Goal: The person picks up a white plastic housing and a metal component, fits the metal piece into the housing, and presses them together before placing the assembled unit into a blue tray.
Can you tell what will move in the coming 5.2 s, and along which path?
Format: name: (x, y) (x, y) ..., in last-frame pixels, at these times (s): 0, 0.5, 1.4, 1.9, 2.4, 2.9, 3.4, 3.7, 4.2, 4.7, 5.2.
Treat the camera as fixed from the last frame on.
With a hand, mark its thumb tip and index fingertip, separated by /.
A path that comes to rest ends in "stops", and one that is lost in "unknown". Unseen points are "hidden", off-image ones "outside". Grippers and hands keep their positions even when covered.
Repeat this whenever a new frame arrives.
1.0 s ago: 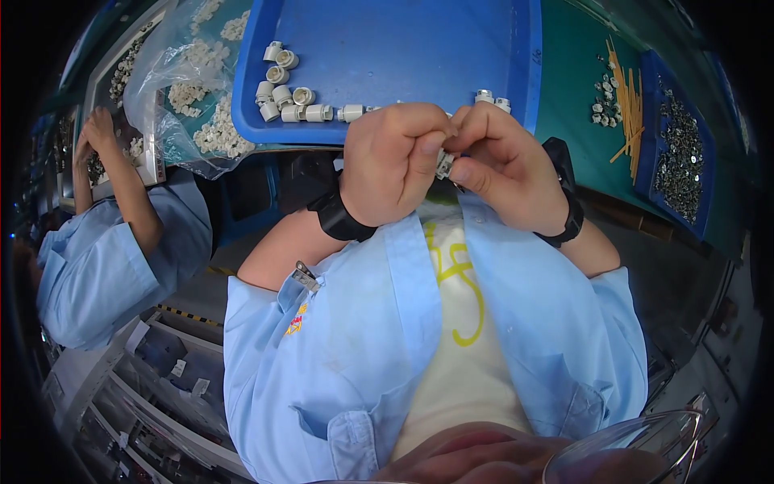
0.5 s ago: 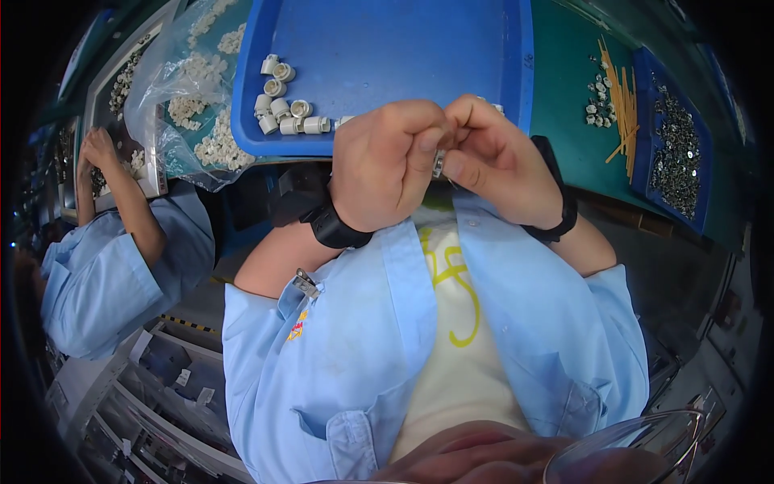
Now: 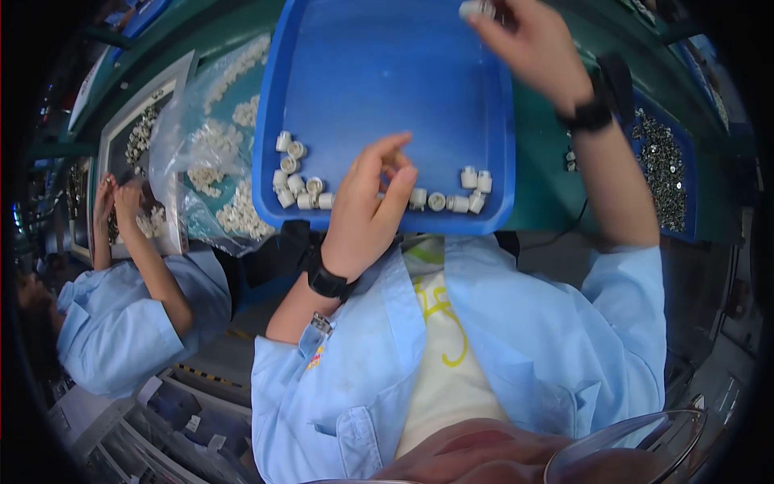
white plastic housing with metal insert: (475, 10) outside outside outside outside outside hidden hidden hidden hidden hidden
white plastic housing: hidden (327, 200) (371, 179) (390, 174) (394, 175) (407, 189) (421, 206) (418, 205) (411, 204) (415, 214) (409, 210)
small round metal component: hidden hidden hidden hidden hidden hidden hidden (460, 180) (454, 192) (448, 204) (443, 199)
small metal piece: hidden hidden hidden hidden hidden hidden hidden hidden (473, 184) (462, 211) (455, 214)
left hand: (410, 173)/(407, 141) (337, 196)/(330, 172) (366, 164)/(363, 144) (399, 177)/(401, 160) (408, 181)/(409, 164) (406, 181)/(403, 171) (457, 204)/(457, 185) (458, 206)/(455, 186) (451, 210)/(448, 186) (449, 220)/(455, 190) (440, 215)/(443, 180)
right hand: (481, 17)/(483, 9) outside (572, 120)/(577, 113) (588, 120)/(589, 114) (586, 124)/(587, 118) (608, 113)/(608, 101) (476, 191)/(474, 170) (475, 185)/(471, 164) (482, 189)/(482, 163) (473, 216)/(478, 190) (466, 223)/(470, 205)

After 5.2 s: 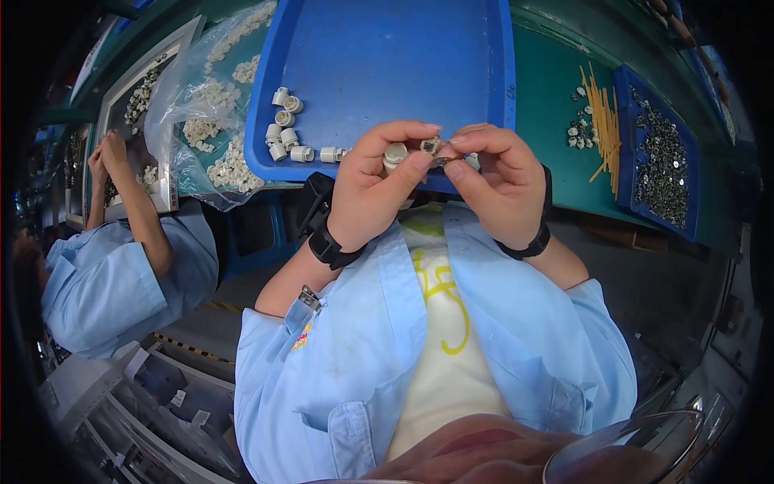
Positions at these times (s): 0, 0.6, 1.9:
small round metal component: (429, 146) (432, 152) (436, 163)
left hand: (426, 163)/(429, 127) (428, 159)/(424, 123) (423, 158)/(418, 116)

